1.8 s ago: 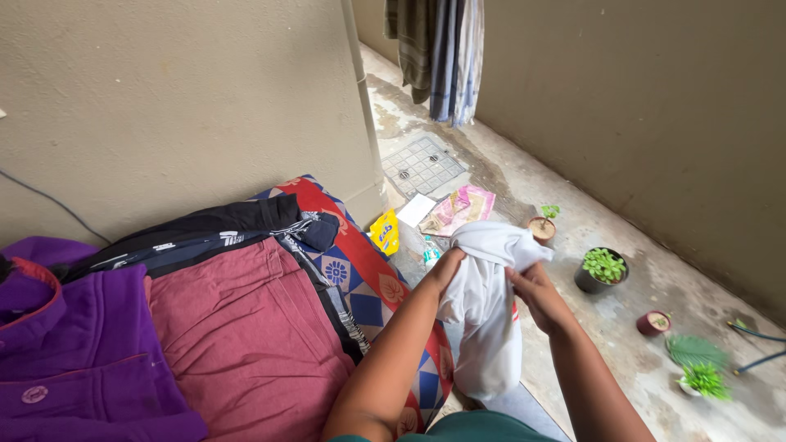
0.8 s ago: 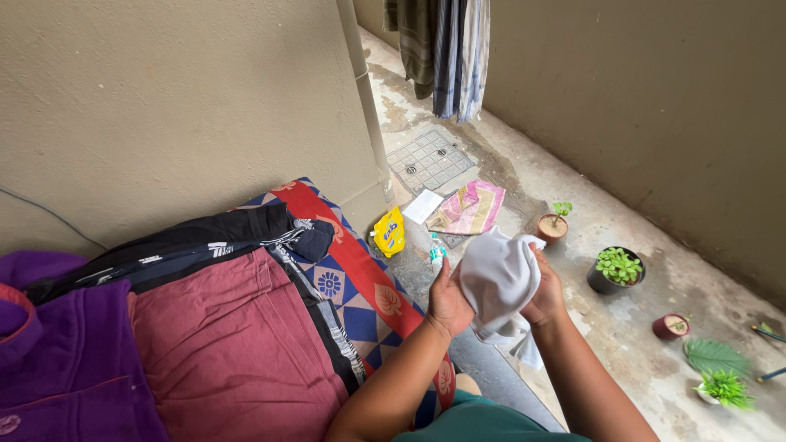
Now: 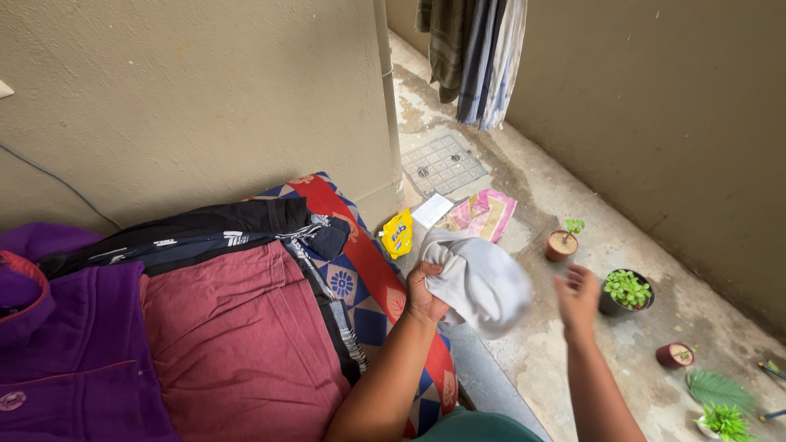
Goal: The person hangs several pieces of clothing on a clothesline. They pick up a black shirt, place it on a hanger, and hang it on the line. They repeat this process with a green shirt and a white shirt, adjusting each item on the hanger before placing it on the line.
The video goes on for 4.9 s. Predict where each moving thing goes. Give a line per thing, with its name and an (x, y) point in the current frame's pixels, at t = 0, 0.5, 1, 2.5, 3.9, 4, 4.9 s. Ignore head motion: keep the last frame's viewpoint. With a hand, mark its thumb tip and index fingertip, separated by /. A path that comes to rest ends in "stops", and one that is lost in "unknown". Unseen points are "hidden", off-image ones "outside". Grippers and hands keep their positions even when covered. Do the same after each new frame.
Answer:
white shirt: (476, 280) (480, 296) (529, 268) (465, 273) (531, 319) (521, 311) (484, 301)
left hand: (437, 270)/(448, 244) (443, 273)/(449, 250) (461, 290)/(451, 271) (438, 235)/(457, 227) (517, 279)/(510, 281) (503, 262)/(499, 273) (496, 251)/(480, 240)
right hand: (555, 275)/(567, 264) (509, 278)/(502, 264) (589, 245)/(562, 232) (485, 312)/(482, 309) (556, 236)/(550, 234) (547, 247)/(550, 230) (530, 250)/(522, 246)

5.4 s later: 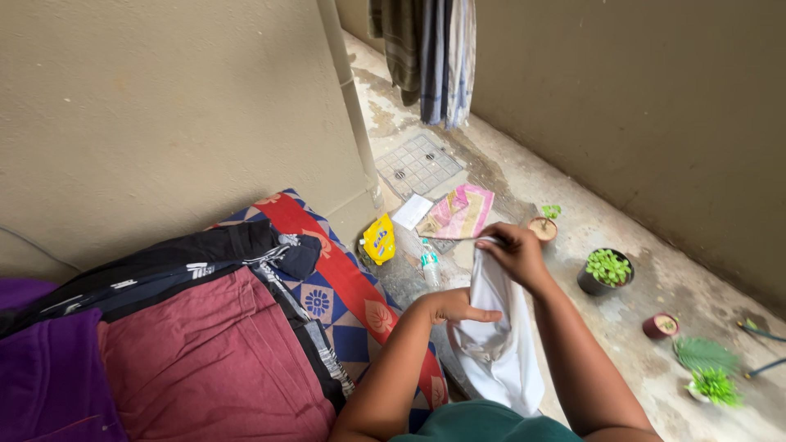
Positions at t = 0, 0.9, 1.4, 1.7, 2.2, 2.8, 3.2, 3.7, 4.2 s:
white shirt: (501, 334) (476, 280) (470, 300) (480, 278) (466, 277) (446, 288) (474, 313) (474, 315) (459, 281)
left hand: (494, 314)/(500, 304) (471, 257)/(483, 259) (442, 241)/(457, 242) (435, 248)/(432, 254) (441, 244)/(463, 235) (455, 259)/(439, 273) (478, 277)/(481, 284) (439, 256)/(473, 254) (425, 261)/(461, 243)
right hand: (478, 244)/(479, 238) (482, 262)/(464, 262) (481, 280)/(475, 262) (584, 218)/(589, 213) (517, 242)/(523, 220) (472, 278)/(472, 266) (471, 248)/(476, 238) (505, 250)/(506, 245) (471, 275)/(457, 272)

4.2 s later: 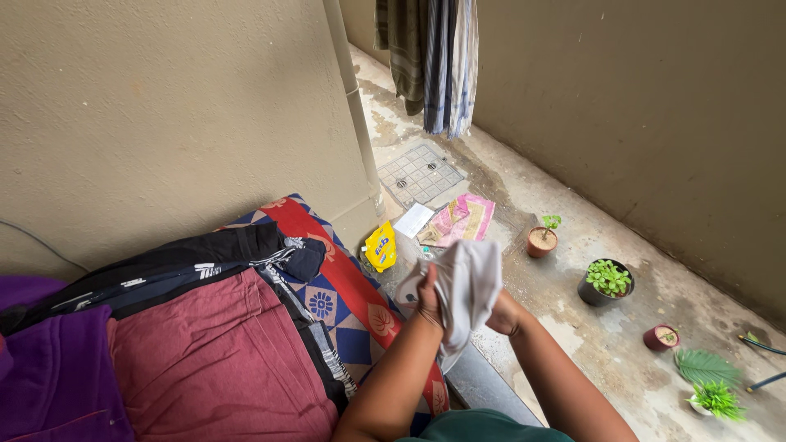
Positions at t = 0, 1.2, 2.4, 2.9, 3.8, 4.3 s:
white shirt: (464, 287) (453, 297) (465, 304) (459, 288) (527, 268) (460, 264)
left hand: (431, 266)/(467, 250) (463, 256)/(469, 255) (434, 242)/(452, 241) (462, 245)/(467, 225) (461, 269)/(463, 246) (470, 124)/(477, 107)
right hand: (476, 282)/(462, 279) (468, 268)/(466, 255) (468, 307)/(460, 297) (478, 263)/(473, 249) (594, 214)/(590, 202) (552, 103)/(549, 85)

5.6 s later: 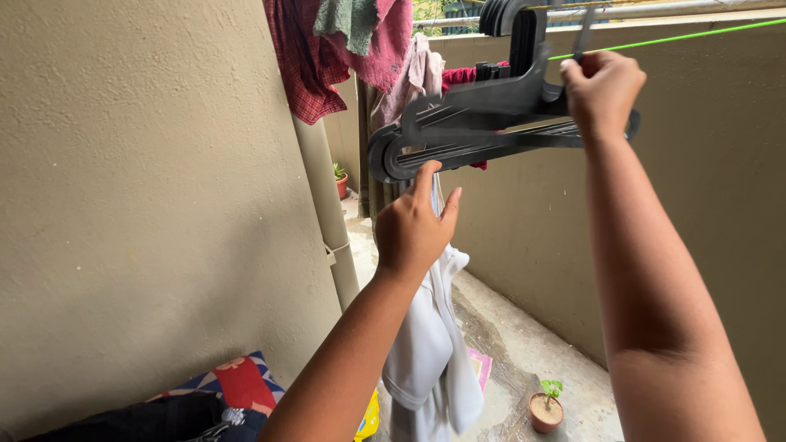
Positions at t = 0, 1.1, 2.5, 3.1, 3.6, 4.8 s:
white shirt: (430, 338) (377, 415) outside outside outside outside
black plastic hanger: (528, 108) (594, 104) (490, 434) outside (484, 432) (489, 441)
left hand: (456, 189)/(434, 164) (407, 289)/(395, 272) (364, 377)/(365, 375) (372, 374)/(371, 375) (393, 404)/(386, 389) (407, 413)/(409, 403)
right hand: (568, 63)/(574, 64) (626, 55)/(622, 73) (538, 412)/(545, 415) (512, 414)/(518, 415) (530, 414)/(534, 417) (525, 417)/(531, 420)

